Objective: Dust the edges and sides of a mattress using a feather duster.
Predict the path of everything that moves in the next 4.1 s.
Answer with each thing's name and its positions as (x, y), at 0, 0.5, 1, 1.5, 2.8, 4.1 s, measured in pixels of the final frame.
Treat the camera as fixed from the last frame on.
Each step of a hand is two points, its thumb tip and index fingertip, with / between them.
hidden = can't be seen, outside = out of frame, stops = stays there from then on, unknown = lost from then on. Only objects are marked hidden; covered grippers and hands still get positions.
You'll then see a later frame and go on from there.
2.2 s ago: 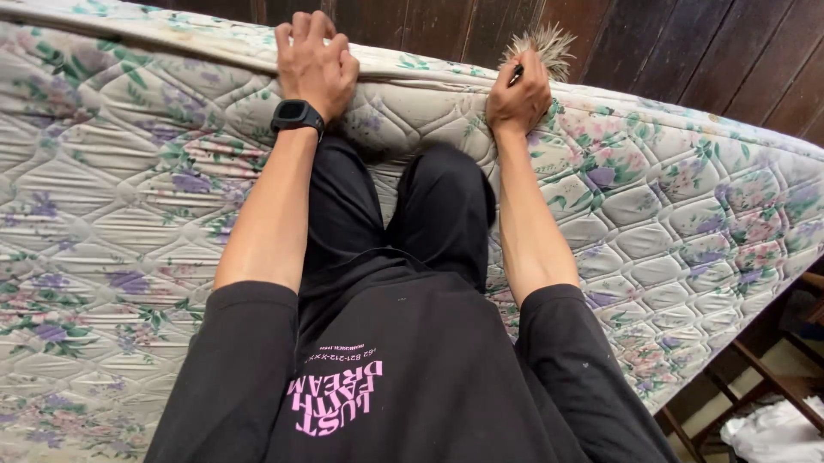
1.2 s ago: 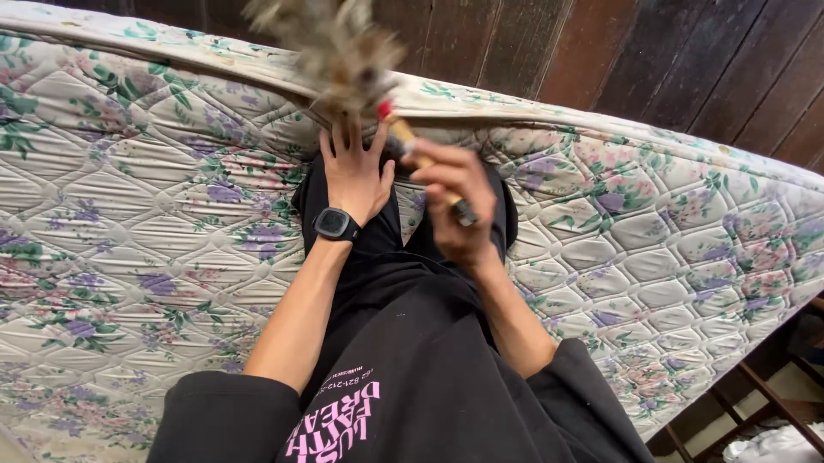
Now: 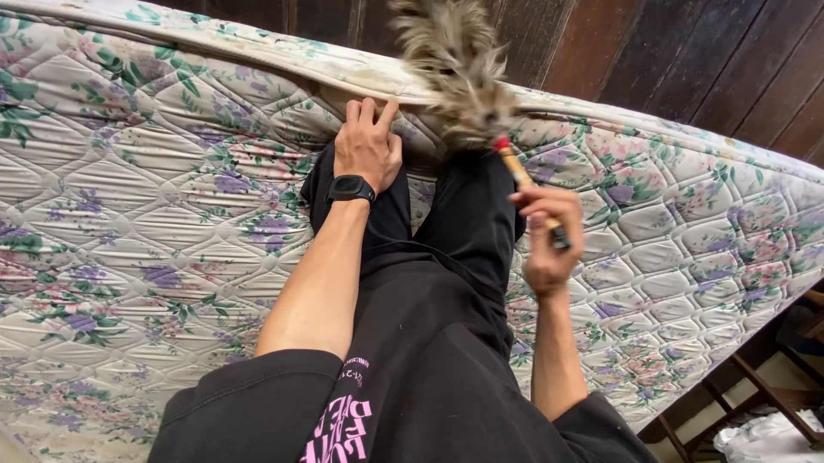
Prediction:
feather duster: (479, 109) (422, 22) (454, 61) (380, 41) (526, 115) (660, 125)
left hand: (387, 135)/(394, 107) (386, 138)/(392, 99) (385, 136)/(392, 104) (382, 132)/(393, 103) (386, 135)/(393, 102) (425, 133)/(444, 80)
right hand: (538, 211)/(521, 214) (486, 103)/(466, 108) (481, 85)/(472, 92) (486, 143)/(463, 144) (596, 204)/(582, 196) (656, 182)/(655, 176)

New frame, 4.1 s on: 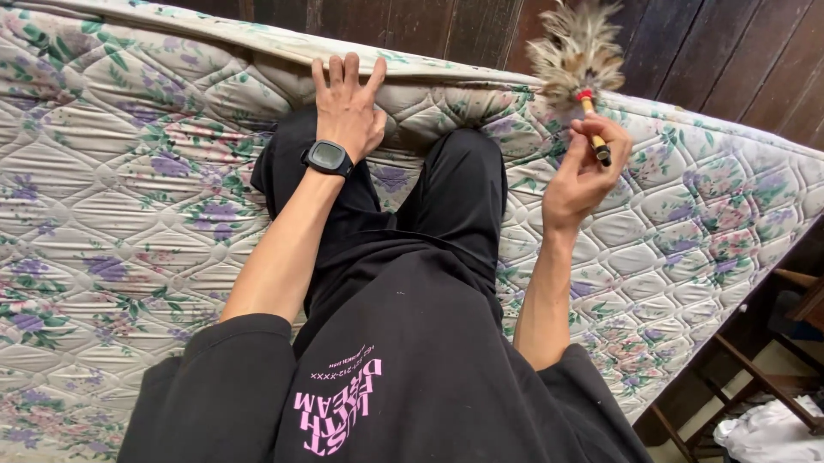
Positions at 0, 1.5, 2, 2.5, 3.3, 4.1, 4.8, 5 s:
feather duster: (579, 75) (516, 24) (436, 61) (457, 29) (549, 49) (548, 24) (526, 46) (569, 20)
left hand: (374, 116)/(384, 59) (390, 126)/(420, 82) (392, 129)/(415, 90) (383, 126)/(416, 91) (382, 115)/(407, 88) stops
right hand: (584, 133)/(582, 127) (541, 62)/(539, 71) (515, 132)/(509, 135) (501, 148)/(489, 145) (555, 141)/(547, 140) (563, 97)/(550, 97) (535, 65)/(532, 77) (571, 81)/(559, 87)

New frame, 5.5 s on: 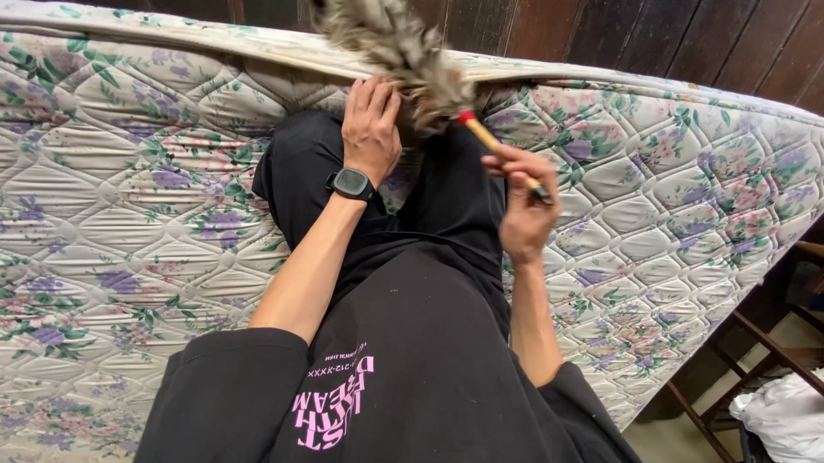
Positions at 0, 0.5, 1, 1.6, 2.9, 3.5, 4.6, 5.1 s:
feather duster: (430, 85) (508, 73) (571, 107) (491, 135) outside outside (440, 6) (609, 25)
left hand: (385, 116)/(398, 91) (386, 121)/(398, 83) (388, 124)/(397, 80) (390, 122)/(395, 79) (389, 115)/(404, 77) (399, 121)/(397, 106) (404, 130)/(400, 85) (426, 125)/(428, 71)
right hand: (520, 173)/(510, 169) (547, 179)/(534, 170) (599, 189)/(588, 181) (551, 219)/(540, 217) (535, 51)/(537, 49) (386, 39)/(389, 25) (487, 84)/(481, 76) (602, 74)/(599, 68)

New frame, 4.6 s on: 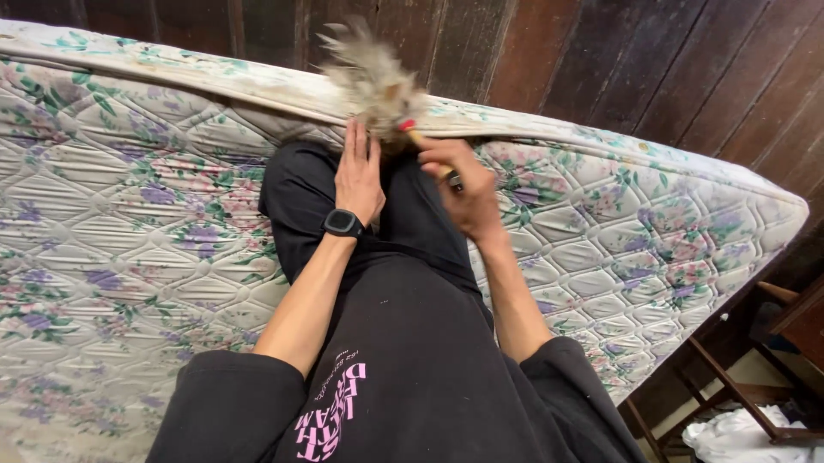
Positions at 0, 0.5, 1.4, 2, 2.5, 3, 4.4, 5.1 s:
feather duster: (388, 100) (514, 137) (508, 152) (473, 124) (463, 78) (522, 114) (426, 143) (514, 218)
left hand: (376, 167)/(374, 129) (396, 165)/(399, 121) (377, 177)/(398, 136) (388, 172)/(405, 135) (397, 184)/(406, 133) (397, 184)/(408, 135) (400, 174)/(427, 139) (398, 176)/(427, 131)
right hand: (424, 163)/(420, 156) (511, 171)/(510, 166) (538, 182)/(528, 174) (505, 166)/(501, 170) (484, 141)/(474, 132) (538, 139)/(533, 141) (467, 229)/(459, 224) (509, 286)/(502, 280)

